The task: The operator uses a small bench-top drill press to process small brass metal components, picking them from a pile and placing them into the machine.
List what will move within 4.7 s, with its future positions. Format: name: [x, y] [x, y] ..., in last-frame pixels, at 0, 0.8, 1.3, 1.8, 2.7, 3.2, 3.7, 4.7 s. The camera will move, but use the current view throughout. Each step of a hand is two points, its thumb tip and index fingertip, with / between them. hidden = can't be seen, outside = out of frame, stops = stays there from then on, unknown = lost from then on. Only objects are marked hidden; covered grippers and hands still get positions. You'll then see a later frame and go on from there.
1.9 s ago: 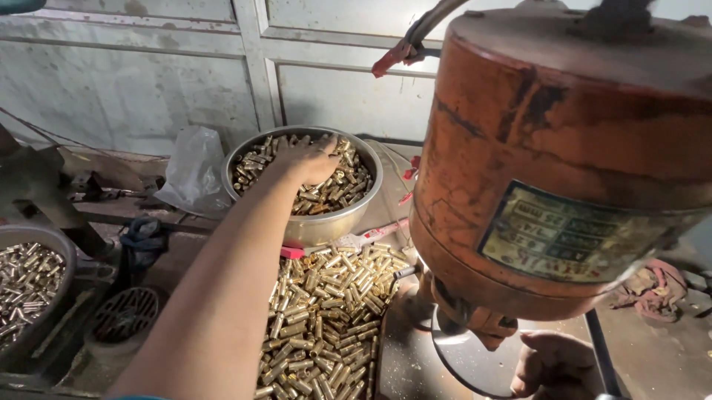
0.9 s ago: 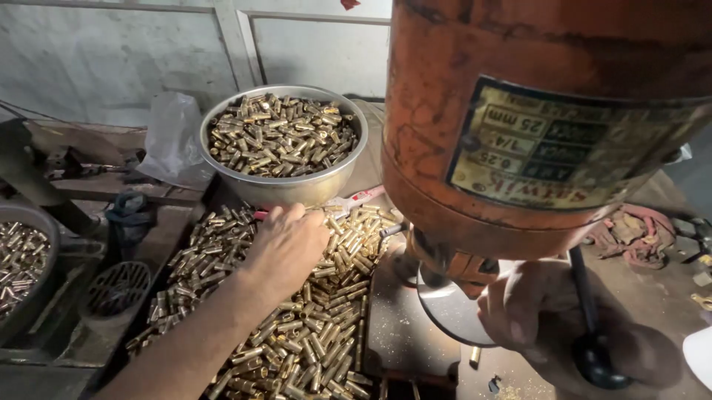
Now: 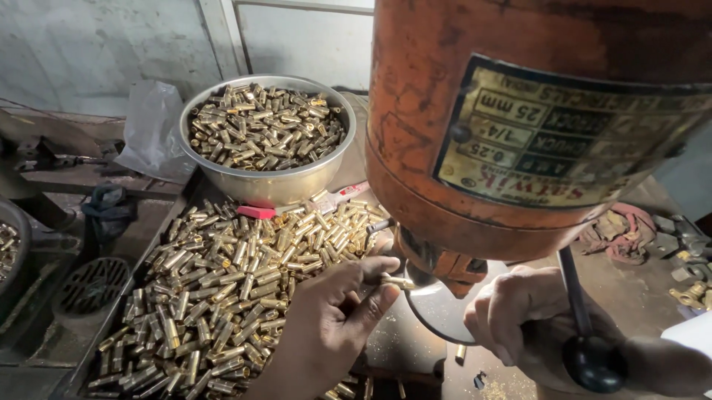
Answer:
drill press feed lever with black knob: [583, 326] [556, 313] [548, 302] [590, 321] [590, 321] [590, 321] [555, 310] [583, 321]
small brass pin: hidden hidden hidden hidden hidden [403, 284] [411, 287] [387, 264]
left hand: [392, 291]/[394, 268] [404, 297]/[400, 277] [403, 298]/[402, 278] [404, 297]/[402, 277] [341, 224]/[342, 231] [400, 291]/[399, 272] [403, 296]/[399, 274] [368, 273]/[367, 259]
right hand: [542, 337]/[518, 355] [545, 340]/[499, 267] [528, 335]/[508, 276] [573, 316]/[493, 305] [562, 307]/[493, 302] [556, 300]/[491, 309] [548, 344]/[505, 287] [572, 318]/[491, 306]

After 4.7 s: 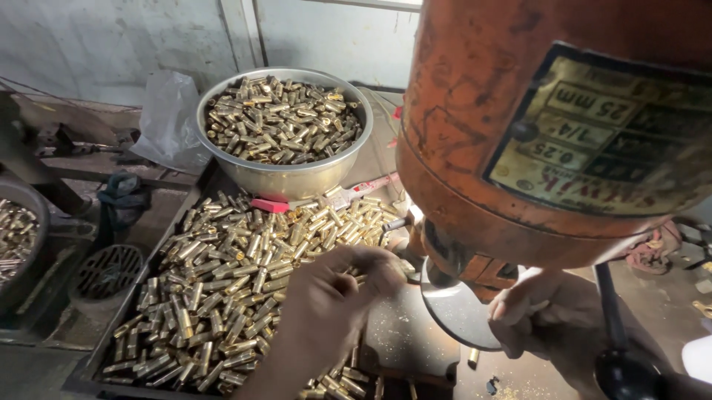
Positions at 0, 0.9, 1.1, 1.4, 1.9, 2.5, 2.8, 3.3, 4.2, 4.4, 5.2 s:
drill press feed lever with black knob: [616, 339] [616, 339] [616, 339] [616, 339] [567, 314] [607, 332] [607, 332] [607, 332] [577, 328] [569, 319] [607, 338]
small brass pin: hidden [366, 253] [405, 283] [421, 289] [422, 290] [394, 264] hidden hidden hidden hidden hidden
left hand: [383, 275]/[382, 260] [373, 264]/[367, 247] [401, 293]/[399, 280] [420, 298]/[414, 281] [418, 298]/[412, 280] [383, 279]/[384, 262] [333, 255]/[335, 248] [349, 271]/[352, 254] [422, 304]/[418, 283] [422, 302]/[419, 284] [351, 251]/[356, 246]
right hand: [599, 331]/[510, 314] [595, 309]/[510, 308] [594, 313]/[511, 306] [604, 315]/[510, 305] [561, 359]/[523, 298] [588, 316]/[509, 307] [579, 301]/[512, 305] [589, 307]/[508, 310] [571, 356]/[512, 300] [567, 362]/[521, 295] [605, 323]/[518, 302]

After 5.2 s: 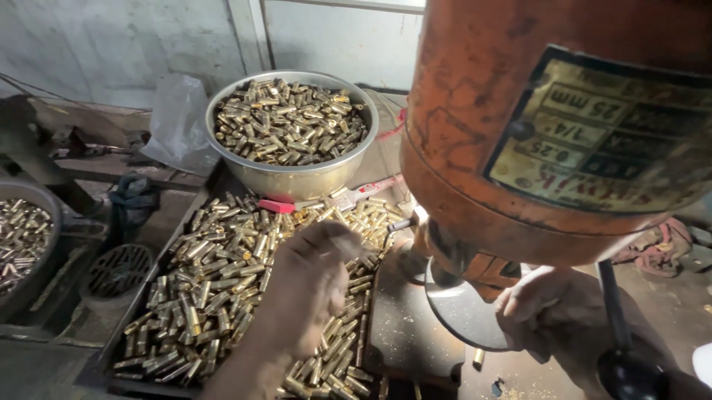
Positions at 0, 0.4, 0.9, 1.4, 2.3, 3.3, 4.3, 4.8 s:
drill press feed lever with black knob: [621, 337] [621, 337] [621, 337] [621, 337] [621, 337] [621, 337] [579, 332] [575, 323]
small brass pin: hidden hidden [340, 268] [423, 292] [422, 292] hidden hidden hidden
left hand: [360, 252]/[364, 248] [333, 272]/[334, 270] [368, 273]/[362, 258] [420, 304]/[418, 281] [421, 305]/[420, 285] [304, 265]/[306, 260] [421, 304]/[414, 288] [422, 305]/[415, 288]
right hand: [611, 324]/[524, 304] [611, 326]/[516, 310] [601, 323]/[514, 310] [592, 322]/[515, 310] [576, 328]/[519, 301] [611, 324]/[518, 306] [577, 362]/[520, 295] [569, 344]/[521, 301]

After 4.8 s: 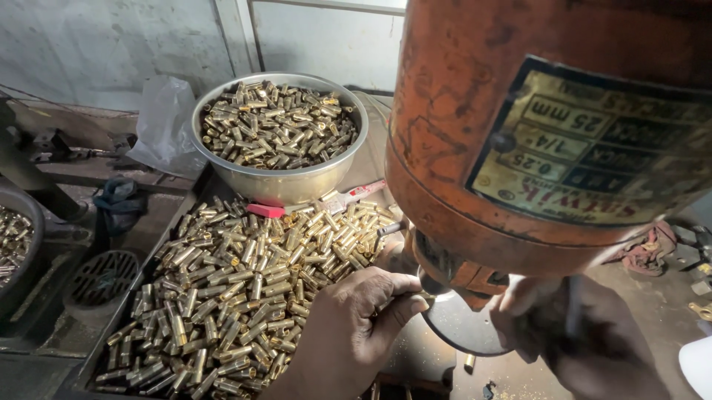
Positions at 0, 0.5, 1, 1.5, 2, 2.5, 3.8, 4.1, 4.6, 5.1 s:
drill press feed lever with black knob: [573, 320] [603, 330] [603, 330] [603, 330] [564, 315] [564, 315] [604, 331] [604, 331] [604, 331] [558, 315]
small brass pin: [425, 294] [315, 218] hidden hidden hidden hidden hidden hidden hidden hidden
small brass pin: hidden hidden hidden hidden hidden hidden [380, 274] [402, 284] [412, 286] [419, 288]
left hand: [420, 304]/[413, 287] [326, 234]/[331, 237] [313, 254]/[316, 243] [404, 294]/[403, 274] [417, 299]/[413, 280] [417, 299]/[413, 279] [381, 276]/[378, 277] [395, 294]/[395, 287] [409, 296]/[408, 277] [416, 301]/[413, 282]
right hand: [567, 341]/[518, 299] [590, 309]/[514, 299] [586, 310]/[511, 296] [595, 318]/[509, 300] [570, 349]/[518, 288] [555, 348]/[515, 291] [555, 297]/[513, 300] [566, 306]/[514, 301] [581, 318]/[505, 301] [567, 361]/[513, 294]

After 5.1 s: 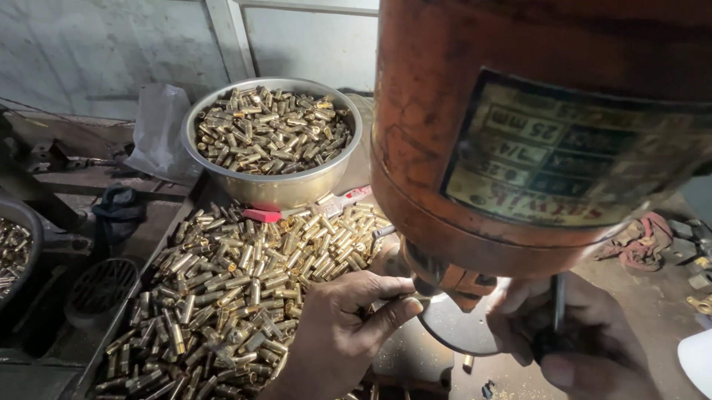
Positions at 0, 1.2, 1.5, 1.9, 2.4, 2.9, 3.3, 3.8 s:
drill press feed lever with black knob: [557, 320] [594, 327] stops
small brass pin: hidden hidden hidden hidden [353, 326] [412, 349] [412, 347] [434, 374]
flanged metal gauge with center hole: hidden [213, 347] [213, 347] [231, 359] [334, 363] [435, 366] [431, 359] [445, 358]
flat metal gauge plate: hidden [266, 329] [266, 329] [266, 329] [266, 329] [266, 329] [271, 322] [361, 325]
left hand: [415, 309]/[412, 289] [283, 125]/[286, 127] [248, 310]/[244, 285] [243, 344]/[232, 327] [349, 323]/[344, 337] [395, 337]/[381, 321] [280, 339]/[264, 306] [344, 340]/[352, 291]
right hand: [566, 367]/[512, 300] [571, 290]/[509, 289] [567, 291]/[515, 290] [574, 324]/[512, 304] [472, 396]/[482, 379] [419, 370]/[433, 347] [418, 366]/[434, 329] [445, 381]/[435, 340]

